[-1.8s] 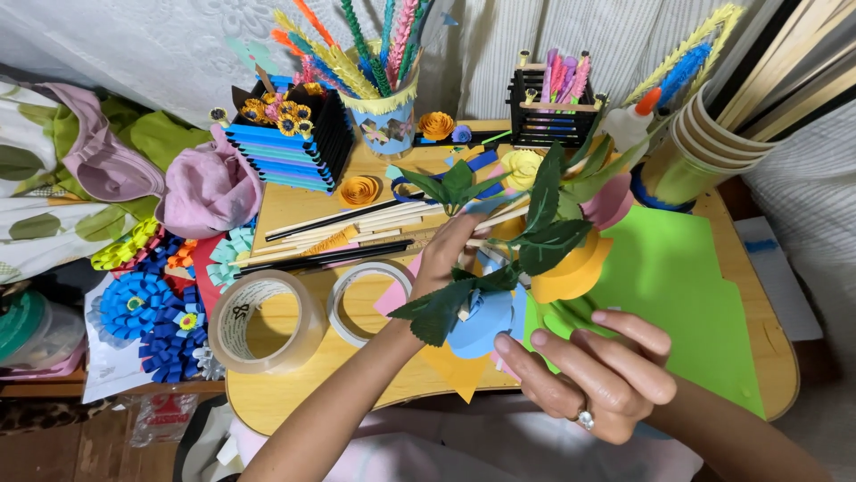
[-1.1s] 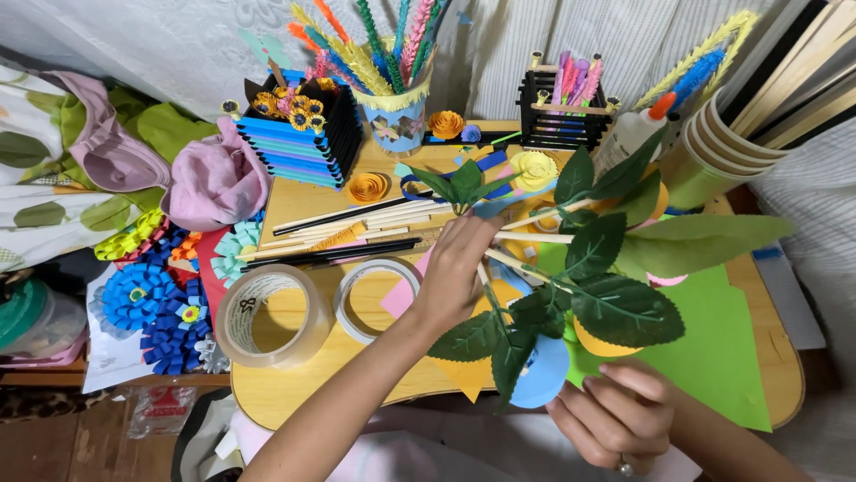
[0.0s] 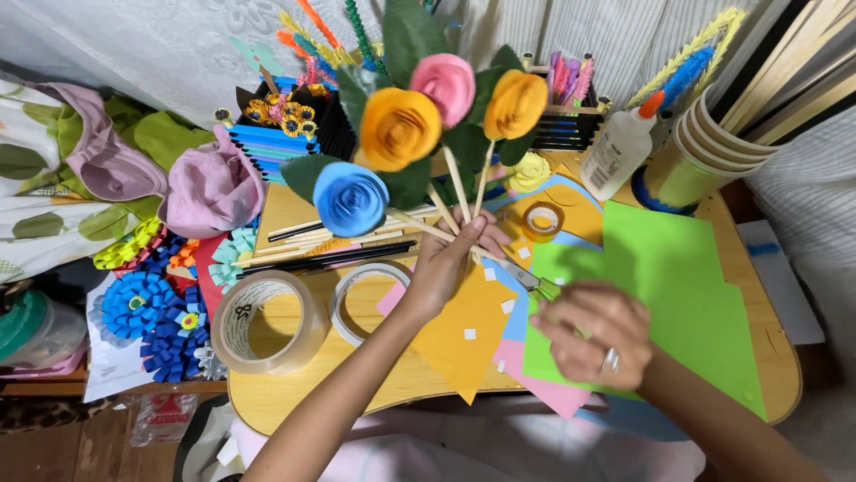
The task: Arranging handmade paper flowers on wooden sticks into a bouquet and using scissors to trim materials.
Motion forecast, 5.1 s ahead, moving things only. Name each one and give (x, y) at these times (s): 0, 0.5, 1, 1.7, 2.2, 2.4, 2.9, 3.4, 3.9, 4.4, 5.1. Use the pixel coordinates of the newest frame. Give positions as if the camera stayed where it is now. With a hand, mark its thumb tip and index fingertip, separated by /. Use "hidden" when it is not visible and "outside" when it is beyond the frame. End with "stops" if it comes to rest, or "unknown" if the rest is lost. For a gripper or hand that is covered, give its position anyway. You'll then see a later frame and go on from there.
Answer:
bunch of orange and pink paper roses on sticks: (425, 127) (459, 138) (507, 159) (486, 137) (460, 131) (459, 133) (471, 140) (501, 138) (567, 214) (633, 131) (567, 170)
blue paper rose on a stick: (352, 199) (372, 192) (409, 196) (393, 182) (372, 184) (370, 187) (383, 201) (406, 187) (449, 232) (418, 197) (461, 241)
orange paper rose on a stick: (515, 107) (558, 139) (592, 182) (572, 154) (550, 138) (546, 137) (561, 147) (588, 161) (633, 226) (692, 178) (643, 204)
left hand: (479, 220)/(493, 221) (496, 226)/(511, 224) (508, 253)/(523, 255) (505, 242)/(520, 243) (488, 228)/(502, 230) (494, 233)/(508, 230) (502, 232)/(519, 236) (511, 247)/(525, 252) (512, 274)/(529, 282) (496, 234)/(519, 235) (494, 267)/(500, 263)
right hand: (548, 323)/(538, 316) (511, 250)/(495, 223) (514, 247)/(494, 216) (506, 254)/(495, 226) (494, 275)/(491, 265) (492, 277)/(494, 278) (481, 281)/(490, 275) (515, 248)/(501, 228) (507, 265)/(511, 288) (547, 221)/(534, 216) (521, 251)/(514, 251)

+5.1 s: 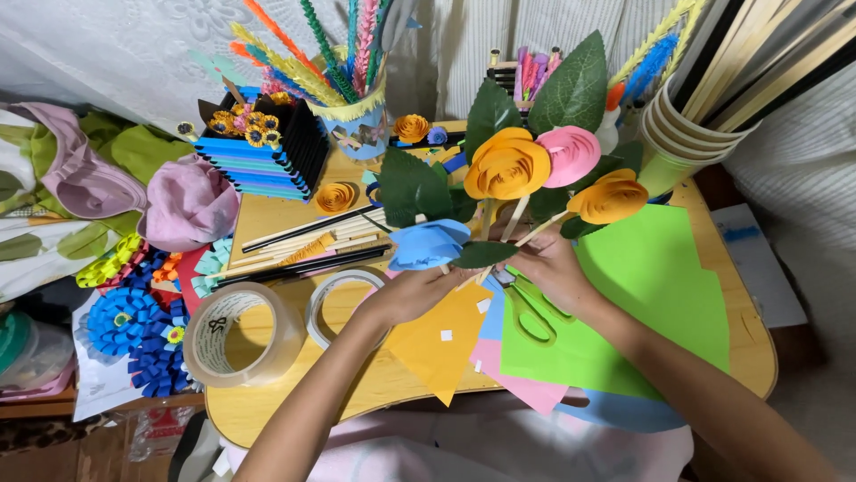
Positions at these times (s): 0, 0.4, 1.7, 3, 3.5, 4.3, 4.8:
bunch of orange and pink paper roses on sticks: (531, 167) (582, 133) (577, 128) (560, 151) (552, 154) (521, 151) (425, 101)
blue paper rose on a stick: (431, 244) (415, 260) (484, 148) (464, 161) (458, 165) (437, 174) (353, 139)
orange paper rose on a stick: (607, 198) (640, 187) (636, 183) (620, 192) (616, 199) (614, 202) (619, 214)
left hand: (463, 269)/(472, 264) (456, 228)/(475, 254) (459, 231)/(480, 225) (480, 256)/(483, 242) (481, 262)/(488, 252) (485, 255)/(491, 242) (442, 225)/(449, 217)
right hand: (490, 251)/(482, 251) (508, 227)/(498, 219) (510, 224)/(502, 219) (496, 237)/(489, 228) (491, 240)/(481, 232) (492, 238)/(479, 230) (494, 233)/(483, 238)

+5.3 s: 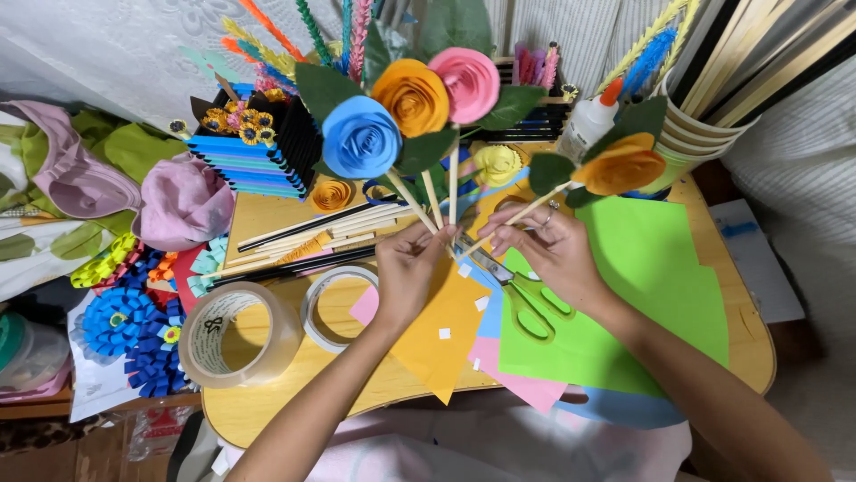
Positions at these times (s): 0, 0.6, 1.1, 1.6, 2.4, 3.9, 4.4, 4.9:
bunch of orange and pink paper roses on sticks: (436, 102) (485, 122) (472, 103) (489, 113) (475, 118) (416, 109) (472, 131) (452, 128)
blue paper rose on a stick: (361, 139) (411, 151) (385, 145) (394, 158) (394, 155) (345, 154) (389, 172) (372, 169)
orange paper rose on a stick: (618, 167) (545, 190) (446, 202) (451, 205) (584, 151) (586, 182) (537, 164) (538, 159)
left hand: (450, 229)/(455, 220) (460, 243)/(467, 241) (459, 235)/(467, 244) (462, 248)/(470, 264) (472, 248)/(475, 237) (454, 230)/(454, 217) (472, 243)/(474, 234) (474, 245)/(477, 234)
right hand: (499, 233)/(488, 220) (477, 256)/(463, 241) (465, 272)/(449, 262) (466, 276)/(463, 263) (490, 249)/(486, 237) (496, 240)/(490, 231) (488, 247)/(479, 235) (489, 246)/(480, 233)

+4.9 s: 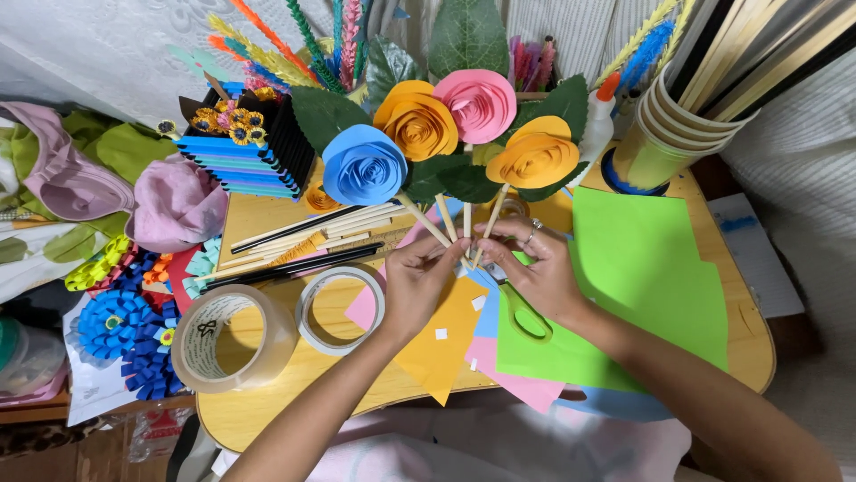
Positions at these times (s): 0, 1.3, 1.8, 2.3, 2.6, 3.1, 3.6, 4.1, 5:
bunch of orange and pink paper roses on sticks: (445, 125) (477, 128) (474, 132) (460, 120) (446, 114) (497, 134) (506, 144) (487, 134) (476, 127)
blue paper rose on a stick: (365, 167) (401, 159) (398, 160) (386, 152) (374, 148) (399, 184) (415, 188) (402, 176) (394, 175)
orange paper rose on a stick: (534, 155) (533, 156) (531, 164) (518, 142) (502, 130) (556, 176) (561, 181) (548, 159) (542, 144)
left hand: (470, 243)/(472, 232) (476, 254)/(473, 238) (480, 257)/(482, 242) (469, 253)/(470, 243) (468, 249)/(465, 240) (465, 241)/(462, 233) (469, 258)/(474, 256) (478, 257)/(480, 249) (477, 254)/(480, 249)
right hand: (485, 244)/(476, 231) (478, 241)/(466, 235) (477, 245)/(463, 237) (473, 250)/(461, 236) (471, 249)/(460, 235) (461, 269)/(463, 236) (460, 273)/(459, 244) (462, 274)/(458, 254) (461, 272)/(457, 255)

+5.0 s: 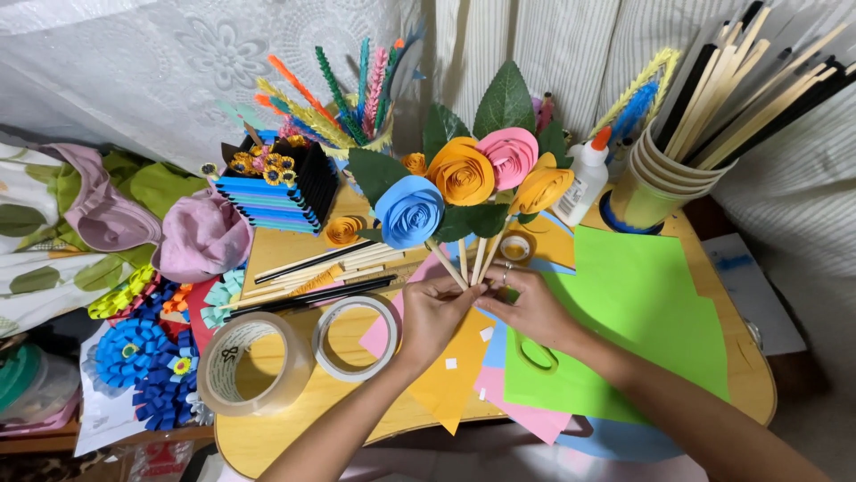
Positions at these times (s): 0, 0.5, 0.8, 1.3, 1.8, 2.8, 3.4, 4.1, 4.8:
bunch of orange and pink paper roses on sticks: (483, 171) (469, 159) (430, 144) (466, 163) (544, 206) (484, 171) (488, 180) (510, 186) (469, 166)
blue paper rose on a stick: (409, 213) (398, 195) (368, 177) (395, 197) (459, 238) (394, 211) (397, 222) (413, 230) (377, 220)
orange paper rose on a stick: (542, 187) (528, 173) (483, 148) (524, 180) (587, 241) (546, 180) (549, 190) (568, 204) (577, 197)
left hand: (484, 285)/(486, 280) (485, 284)/(483, 276) (474, 277)/(469, 266) (480, 282)/(475, 271) (481, 292)/(486, 289) (479, 286)/(479, 276) (485, 284)/(480, 270) (485, 288)/(485, 274) (471, 289)/(467, 278)
right hand: (469, 302)/(465, 286) (470, 306)/(465, 279) (490, 293)/(472, 258) (484, 289)/(469, 263) (477, 296)/(475, 279) (476, 304)/(470, 278) (475, 297)/(470, 277) (483, 281)/(479, 275) (487, 274)/(483, 266)

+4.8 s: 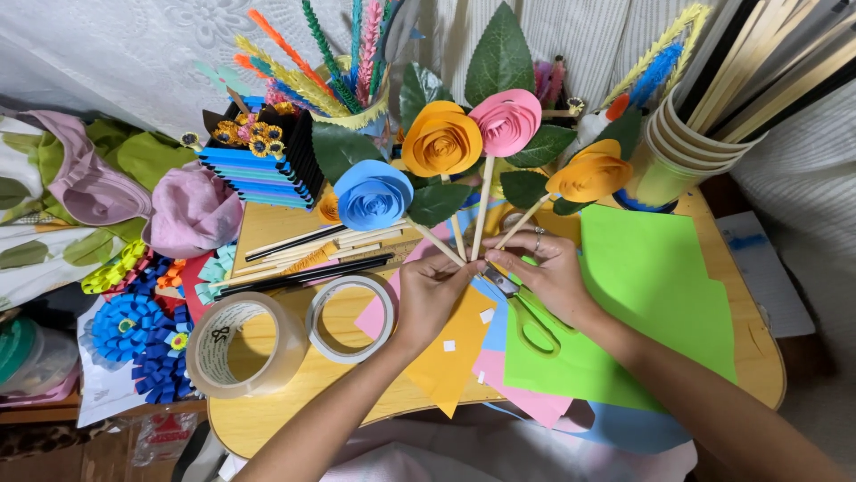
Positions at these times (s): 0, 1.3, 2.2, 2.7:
bunch of orange and pink paper roses on sticks: (472, 138) (551, 374) (566, 387) (464, 214)
blue paper rose on a stick: (373, 197) (429, 421) (437, 426) (345, 295)
orange paper rose on a stick: (590, 173) (625, 313) (626, 333) (550, 214)
left hand: (472, 270)/(468, 259) (451, 252)/(461, 243) (449, 254)/(467, 246) (441, 252)/(461, 241)
right hand: (490, 256)/(484, 247) (560, 315)/(552, 293) (483, 252)/(479, 229) (618, 202)/(649, 198)

